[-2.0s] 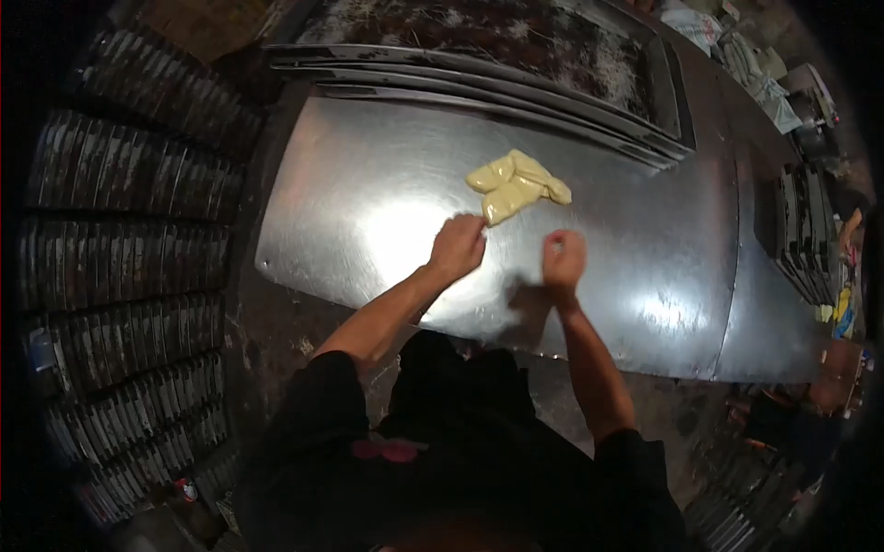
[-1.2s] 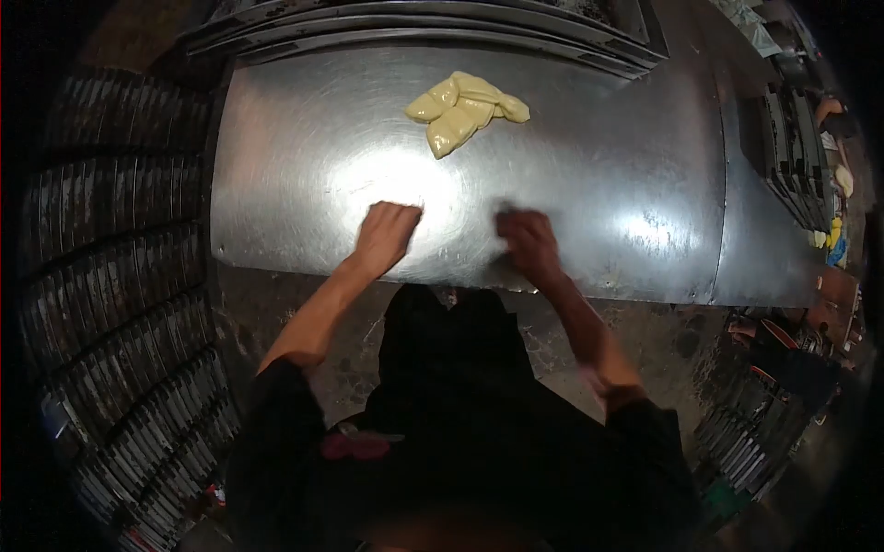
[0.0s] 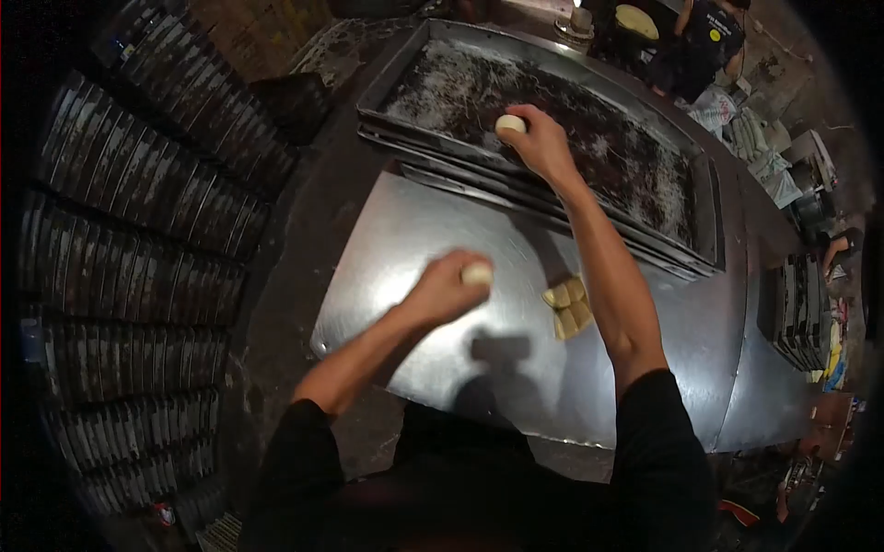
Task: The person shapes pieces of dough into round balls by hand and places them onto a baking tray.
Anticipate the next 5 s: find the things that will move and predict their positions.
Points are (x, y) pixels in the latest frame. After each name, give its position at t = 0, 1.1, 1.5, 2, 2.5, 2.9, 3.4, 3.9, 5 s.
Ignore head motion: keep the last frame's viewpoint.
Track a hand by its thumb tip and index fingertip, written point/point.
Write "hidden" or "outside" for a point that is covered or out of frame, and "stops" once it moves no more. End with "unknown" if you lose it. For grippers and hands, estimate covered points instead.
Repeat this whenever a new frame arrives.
pale yellow dough piece: (477, 273) (417, 113) stops
pale yellow dough piece: (510, 127) (489, 131) stops
pale yellow dough piece: hidden (483, 360) (471, 383) (468, 343) (475, 372) hidden hidden hidden hidden
pale yellow dough piece: hidden (581, 386) (546, 368) (488, 337) (523, 265) stops
left hand: (486, 286)/(486, 267) (482, 357)/(477, 351) (569, 402)/(585, 390) (464, 360)/(459, 359) (484, 362)/(487, 354) (489, 354)/(488, 349) (535, 375)/(534, 367) (508, 384)/(509, 379) (491, 367)/(494, 364)
right hand: (503, 137)/(512, 117) (581, 402)/(589, 405) (582, 407)/(592, 399) (585, 417)/(584, 405) (570, 378)/(576, 373) (561, 379)/(567, 377) (565, 357)/(570, 360) (577, 394)/(585, 396) (586, 393)/(590, 390)

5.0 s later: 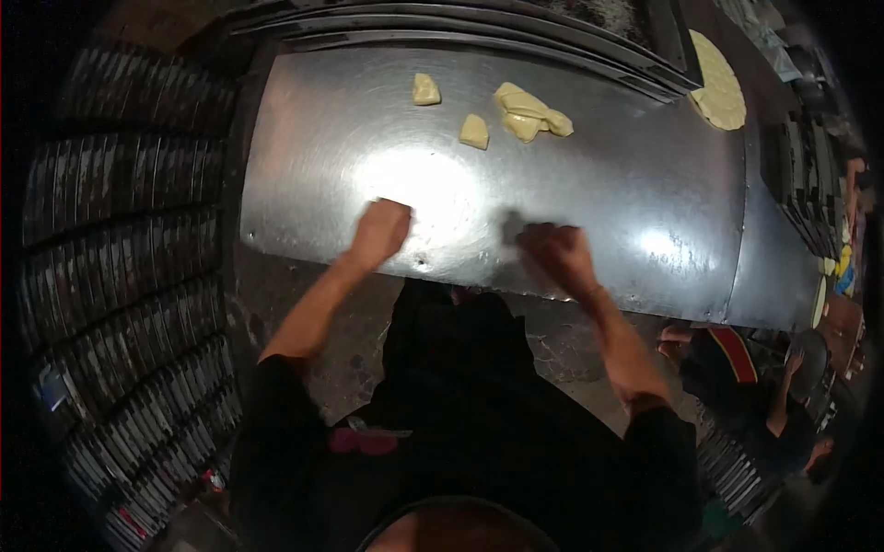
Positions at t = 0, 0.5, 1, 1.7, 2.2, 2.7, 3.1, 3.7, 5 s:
pale yellow dough piece: hidden hidden hidden (539, 17) outside stops
left hand: (411, 211)/(414, 207) (411, 162)/(413, 154) (414, 187)/(414, 185) (423, 7)/outside (427, 40)/(434, 28) (402, 223)/(393, 213) (406, 236)/(403, 231) (436, 186)/(436, 176) (395, 173)/(394, 170)
right hand: (536, 230)/(542, 226) (543, 189)/(550, 186) (532, 218)/(535, 213) (528, 19)/(535, 9) (479, 68)/(476, 58) (535, 244)/(541, 238) (514, 247)/(521, 242) (497, 182)/(506, 188) (560, 227)/(563, 230)

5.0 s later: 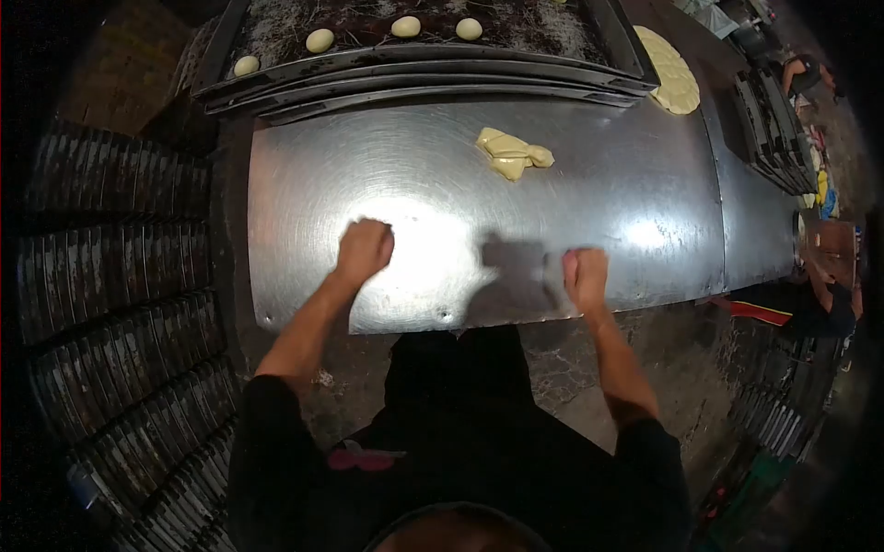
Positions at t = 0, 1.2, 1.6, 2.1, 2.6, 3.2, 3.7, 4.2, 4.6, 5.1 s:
pale yellow dough piece: hidden (468, 136) (502, 83) (533, 38) stops
pale yellow dough piece: hidden (601, 162) (585, 48) stops
left hand: (399, 234)/(398, 231) (474, 141)/(475, 100) (552, 37)/(548, 30) (453, 153)/(457, 150) (383, 264)/(381, 260) (419, 233)/(417, 223) (419, 269)/(421, 258) (383, 246)/(384, 239) (368, 234)/(368, 224) (407, 240)/(406, 231)
right hand: (562, 251)/(564, 253) (598, 165)/(600, 149) (585, 50)/(587, 43) (577, 182)/(573, 170) (496, 287)/(495, 276) (470, 221)/(475, 215) (480, 245)/(480, 241) (504, 236)/(512, 235) (507, 222)/(515, 220) (478, 242)/(478, 235)

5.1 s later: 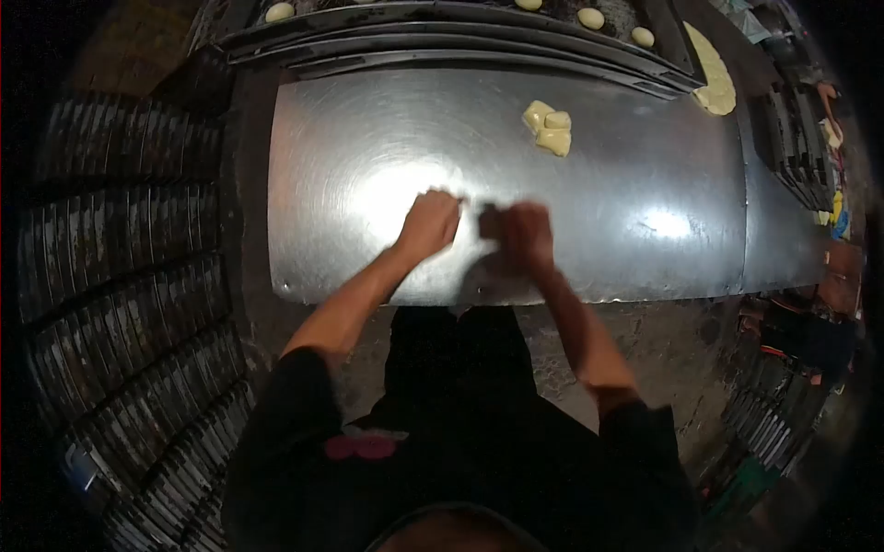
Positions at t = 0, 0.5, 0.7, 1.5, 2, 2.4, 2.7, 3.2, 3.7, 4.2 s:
pale yellow dough piece: hidden hidden hidden (417, 229) (333, 71) outside stops
pale yellow dough piece: hidden (571, 251) (556, 215) outside outside stops
left hand: (448, 209)/(447, 199) (409, 218)/(408, 216) (440, 205)/(440, 202) (423, 234)/(423, 213) outside (531, 112)/(534, 95) (539, 197)/(533, 180) (429, 263)/(425, 255) (416, 216)/(415, 207) (438, 205)/(436, 197)
right hand: (519, 218)/(520, 210) (560, 231)/(563, 230) (538, 212)/(538, 210) (424, 10)/outside outside (556, 127)/(568, 116) (568, 186)/(575, 188) (537, 265)/(539, 255) (517, 219)/(521, 217) (483, 184)/(488, 182)

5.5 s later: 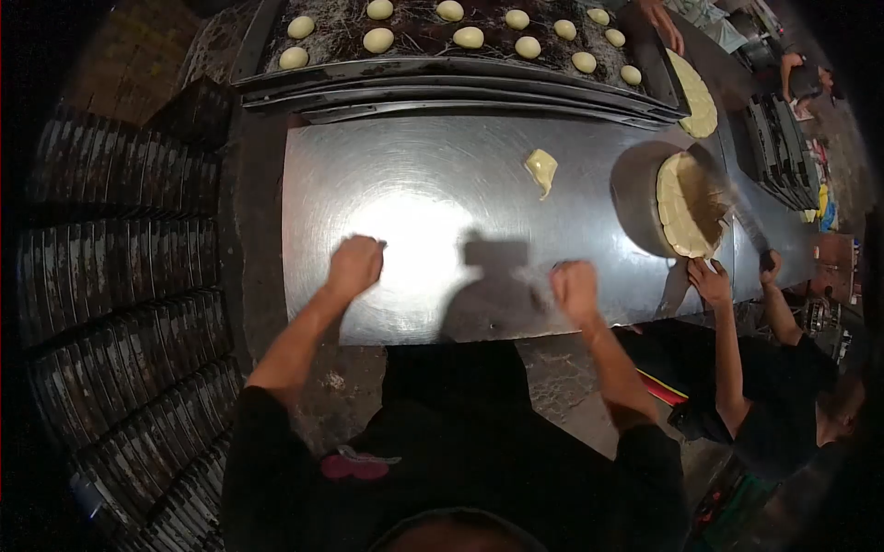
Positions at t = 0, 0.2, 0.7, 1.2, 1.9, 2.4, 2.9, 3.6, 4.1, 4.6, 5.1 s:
pale yellow dough piece: hidden hidden hidden (406, 255) (372, 143) (352, 68) stops
pale yellow dough piece: hidden hidden hidden (508, 197) (409, 54) stops
pale yellow dough lump: (541, 170) (541, 170) (541, 170) (541, 170) (541, 170) (530, 188) hidden hidden hidden hidden hidden
left hand: (388, 249)/(390, 244) (424, 233)/(428, 221) (386, 242)/(388, 236) (409, 274)/(415, 250) (400, 45)/(393, 39) (531, 190)/(524, 178) (393, 276)/(393, 270) (425, 278)/(428, 268) (398, 255)/(399, 250) (426, 231)/(424, 219) (387, 257)/(387, 254)
right hand: (541, 267)/(543, 266) (526, 238)/(529, 230) (546, 259)/(545, 254) (501, 204)/(500, 185) (536, 188)/(539, 166) (654, 218)/(654, 217) (506, 277)/(507, 270) (501, 266)/(502, 257) (521, 248)/(525, 242) (484, 236)/(491, 234) (510, 267)/(512, 259)

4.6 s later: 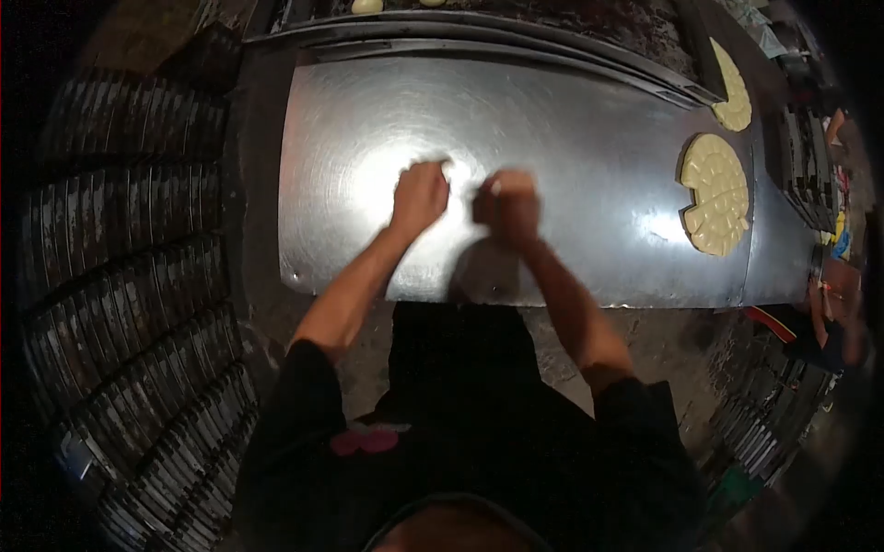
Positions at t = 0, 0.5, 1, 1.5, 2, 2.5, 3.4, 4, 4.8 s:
pale yellow dough lump: hidden hidden hidden (455, 50) (501, 3) stops
left hand: (433, 180)/(432, 168) (389, 206)/(389, 202) (379, 156)/(370, 142) (457, 61)/(455, 36) outside (691, 199)/(684, 190) (407, 197)/(406, 189) (411, 233)/(417, 224) (408, 223)/(413, 216)
right hand: (496, 192)/(503, 191) (521, 229)/(523, 221) (540, 181)/(545, 175) (569, 9)/outside (633, 180)/(643, 167) (700, 249)/(704, 243) (525, 220)/(529, 214) (521, 233)/(526, 221) (529, 226)/(532, 217)

